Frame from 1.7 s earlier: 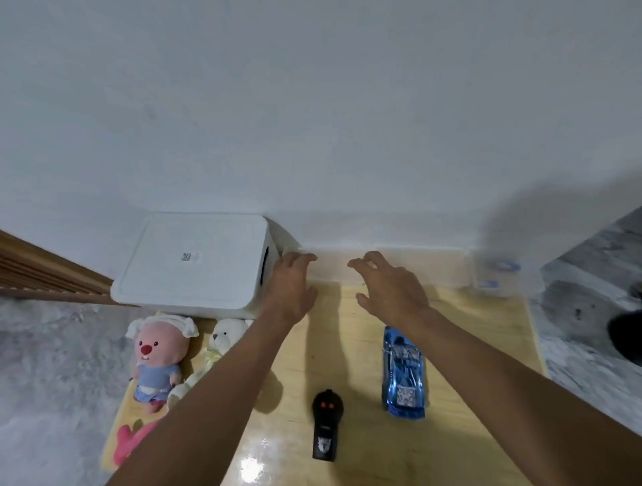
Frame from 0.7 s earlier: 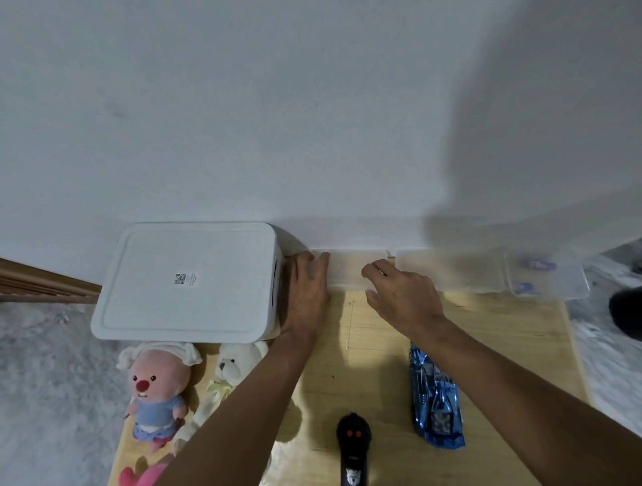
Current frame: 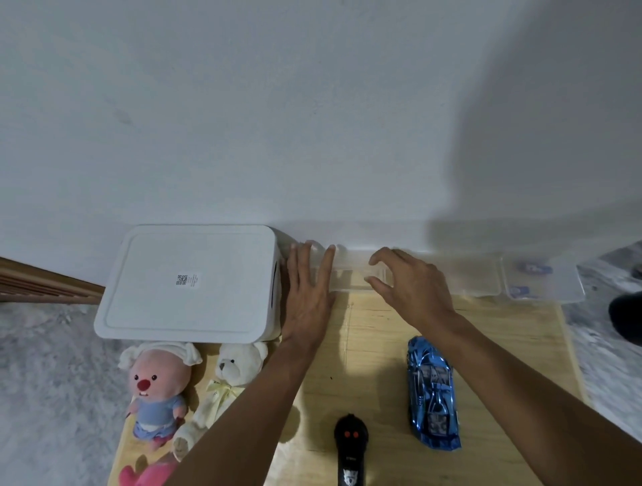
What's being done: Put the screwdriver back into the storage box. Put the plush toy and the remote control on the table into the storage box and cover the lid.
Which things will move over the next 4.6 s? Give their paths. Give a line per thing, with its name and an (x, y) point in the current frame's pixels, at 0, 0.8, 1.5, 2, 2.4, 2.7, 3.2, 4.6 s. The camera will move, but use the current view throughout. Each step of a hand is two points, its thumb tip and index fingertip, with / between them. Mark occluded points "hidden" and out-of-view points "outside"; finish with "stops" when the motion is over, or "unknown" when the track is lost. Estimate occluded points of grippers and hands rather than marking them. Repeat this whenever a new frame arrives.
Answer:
white storage bin lid: (188, 281) (188, 281) (188, 281) (188, 281) (188, 281) (188, 281) (188, 281) (228, 254)
clear plastic case with hinged lid: (350, 263) (355, 254) (351, 256) (354, 259) (350, 271) (342, 282) stops
left hand: (332, 293)/(325, 245) (341, 286)/(323, 246) (343, 293)/(325, 247) (347, 293)/(325, 247) (336, 307)/(326, 266) (339, 321)/(324, 281) (249, 237)/(254, 216) (163, 318)/(146, 264)
right hand: (369, 275)/(375, 262) (383, 253)/(396, 244) (351, 274)/(358, 271) (383, 279)/(386, 264) (379, 288)/(377, 272) (383, 303)/(374, 293) (315, 277)/(313, 256) (206, 320)/(232, 269)

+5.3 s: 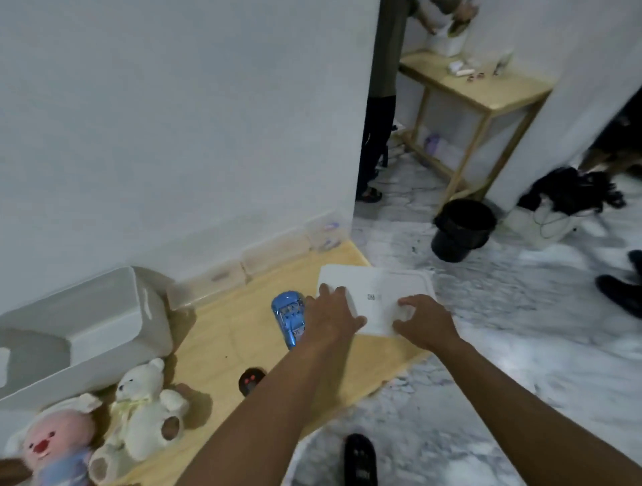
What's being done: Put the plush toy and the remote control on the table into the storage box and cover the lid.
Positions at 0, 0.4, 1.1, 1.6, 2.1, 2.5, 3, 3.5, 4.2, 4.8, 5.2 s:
white storage bin lid: (375, 299) (387, 329) (368, 321) stops
pink plush doll in blue dress: (55, 446) (55, 446) (55, 446) (66, 436) outside (34, 327) (74, 340) (61, 341) stops
white teddy bear: (138, 416) (138, 416) (138, 416) (142, 405) (46, 385) (71, 310) (98, 331) (106, 321) stops
pink plush fish: outside outside outside outside outside outside outside outside (65, 383) (69, 346) (63, 356)
black remote control: (251, 381) (251, 381) (251, 381) (251, 381) (251, 381) (251, 381) (251, 381) (251, 381) (140, 309) (102, 340) (120, 334)
left hand: (366, 318)/(341, 293) (377, 354)/(359, 324) (138, 367)/(131, 364) (77, 442)/(53, 424) outside (14, 334)/outside (42, 340)/(35, 331) (100, 436)/(95, 429) (64, 404)/(61, 378) (55, 361)/(45, 340) (76, 324)/(75, 308)
right hand: (389, 324)/(397, 304) (409, 364)/(410, 342) (198, 370)/(204, 336) (118, 431)/(153, 371) (29, 416)/(33, 341) (61, 323)/(67, 273) (100, 329)/(99, 314) (190, 366)/(196, 340) (141, 323)/(136, 289) (114, 336)/(113, 330) (129, 291)/(126, 284)

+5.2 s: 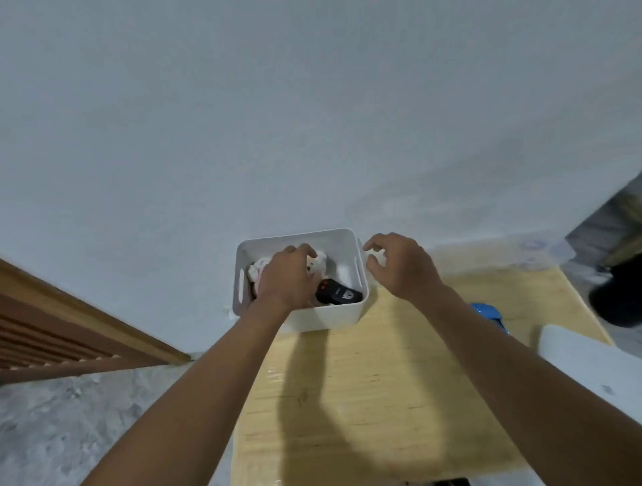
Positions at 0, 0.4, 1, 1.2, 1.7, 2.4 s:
white storage bin lid: (600, 379) (600, 379) (620, 386) (603, 333) (376, 254) (299, 271)
left hand: (317, 272)/(313, 256) (569, 319)/(550, 291) (615, 384)/(588, 340) (587, 330)/(568, 293) (358, 258)/(341, 231) (278, 277)/(262, 261)
right hand: (372, 258)/(368, 249) (609, 339)/(615, 321) outside (627, 353)/(641, 325) (394, 271)/(404, 231) (311, 282)/(322, 249)

